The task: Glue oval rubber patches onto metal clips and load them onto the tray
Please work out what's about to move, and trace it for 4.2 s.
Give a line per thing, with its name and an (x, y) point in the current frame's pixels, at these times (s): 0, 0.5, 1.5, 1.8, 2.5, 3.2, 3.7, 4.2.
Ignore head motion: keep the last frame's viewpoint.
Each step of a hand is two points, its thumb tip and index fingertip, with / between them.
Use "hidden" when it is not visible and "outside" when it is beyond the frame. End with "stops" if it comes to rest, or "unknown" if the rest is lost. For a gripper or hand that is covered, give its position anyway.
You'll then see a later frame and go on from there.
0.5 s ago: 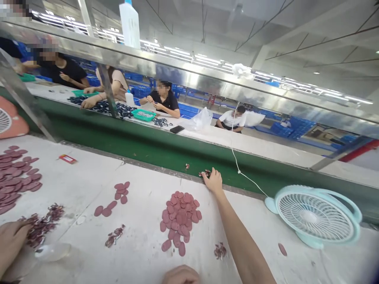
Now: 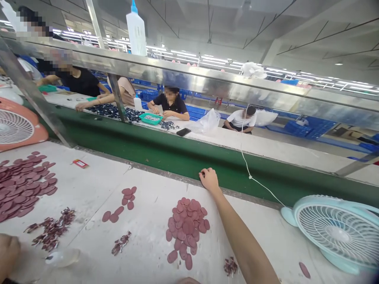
handful of metal clips: (203, 174) (222, 189) (243, 255) stops
small cluster of metal clips: (230, 267) (230, 267) (230, 267) (230, 267) (234, 270) outside stops
oval maroon rubber patch: hidden hidden hidden (171, 262) outside outside outside outside
right hand: (201, 174)/(203, 171) (218, 188)/(221, 185) outside outside outside/(225, 269) outside outside outside

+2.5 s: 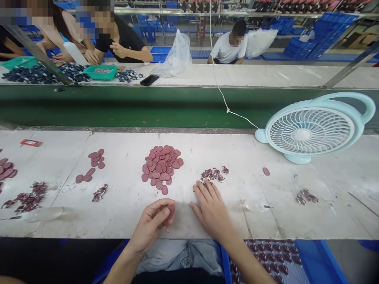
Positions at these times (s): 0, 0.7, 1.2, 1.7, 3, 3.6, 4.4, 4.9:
translucent glue bottle: (255, 206) (255, 206) (256, 213) (240, 255) (233, 251) (247, 203) stops
small cluster of metal clips: (203, 184) (201, 205) stops
oval maroon rubber patch: (170, 211) (180, 218) (190, 227) (200, 240) (200, 237) (191, 230) (189, 227) (197, 233)
maroon metal clip: hidden hidden hidden hidden hidden hidden (218, 218) (203, 232)
left hand: (169, 209)/(173, 203) (179, 218)/(183, 208) (188, 230)/(192, 216) (196, 241)/(203, 232) (196, 237)/(202, 227) (188, 229)/(193, 221) (187, 230)/(190, 222) (197, 239)/(195, 232)
right hand: (194, 203)/(194, 186) (244, 215)/(232, 204) (269, 211)/(250, 203) (224, 253)/(222, 235) (226, 248)/(223, 233) (257, 201)/(249, 193) (217, 216)/(218, 214) (201, 239)/(203, 236)

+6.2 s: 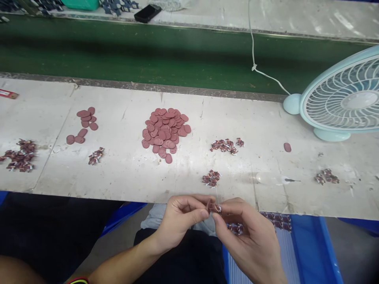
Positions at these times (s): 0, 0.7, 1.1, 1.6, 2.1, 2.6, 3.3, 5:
oval maroon rubber patch: (210, 206) (210, 207) (201, 206) (204, 213) (199, 209) (181, 192) (198, 204) hidden
maroon metal clip: (217, 208) (225, 209) (224, 207) (222, 206) (225, 200) (235, 166) stops
left hand: (208, 213)/(208, 214) (206, 211)/(205, 214) (200, 210)/(198, 209) (199, 222)/(199, 214) (196, 217)/(195, 210) (179, 194)/(178, 194) (197, 212)/(195, 202) (173, 173)/(175, 159)
right hand: (215, 217)/(217, 211) (223, 214)/(224, 209) (225, 211)/(224, 205) (222, 211)/(221, 206) (227, 203)/(227, 199) (223, 175)/(220, 167) (208, 214)/(206, 206) unknown

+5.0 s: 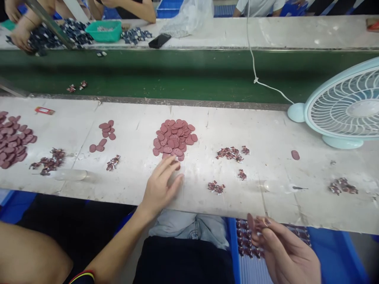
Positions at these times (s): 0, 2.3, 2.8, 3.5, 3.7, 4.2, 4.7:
translucent glue bottle: (277, 187) (277, 187) (277, 187) (280, 224) (280, 226) (279, 236) (278, 246)

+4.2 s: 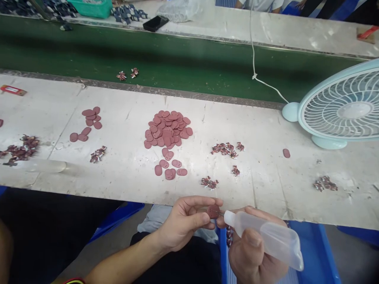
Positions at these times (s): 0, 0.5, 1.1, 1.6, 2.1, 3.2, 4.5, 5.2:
translucent glue bottle: (272, 232) (272, 242) (281, 229) (278, 189) stops
oval maroon rubber patch: (213, 211) (212, 212) (211, 212) (189, 197) (186, 197) (205, 208) (264, 223) (287, 248)
maroon metal clip: hidden hidden hidden hidden (226, 189) (213, 207) (274, 228) (291, 252)
left hand: (212, 217)/(217, 202) (210, 216)/(215, 202) (209, 216)/(213, 203) (187, 200)/(190, 189) (184, 199)/(187, 188) (203, 215)/(202, 210) (188, 187)/(195, 178) (191, 174)/(187, 168)

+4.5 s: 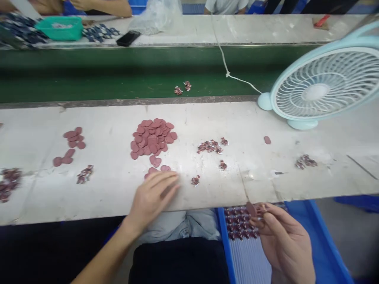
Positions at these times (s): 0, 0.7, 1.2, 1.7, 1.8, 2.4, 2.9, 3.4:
oval maroon rubber patch: (251, 209) (285, 229) (281, 227) hidden hidden hidden hidden hidden
maroon metal clip: (260, 211) (289, 231) (285, 228) hidden hidden hidden hidden hidden
oval maroon rubber patch: hidden hidden hidden (161, 179) (164, 194) hidden hidden (165, 191)
pair of metal clips: (183, 88) (183, 88) (183, 88) (183, 88) (183, 88) (216, 85) (219, 96) (214, 136)
left hand: (177, 189)/(182, 179) (177, 177)/(173, 171) unknown
right hand: (262, 211)/(261, 205) (284, 224)/(287, 224) (279, 222)/(283, 223) (334, 228)/(332, 225) (306, 213)/(304, 209) (209, 78)/(214, 73) (210, 93)/(215, 89) (240, 151)/(231, 149)

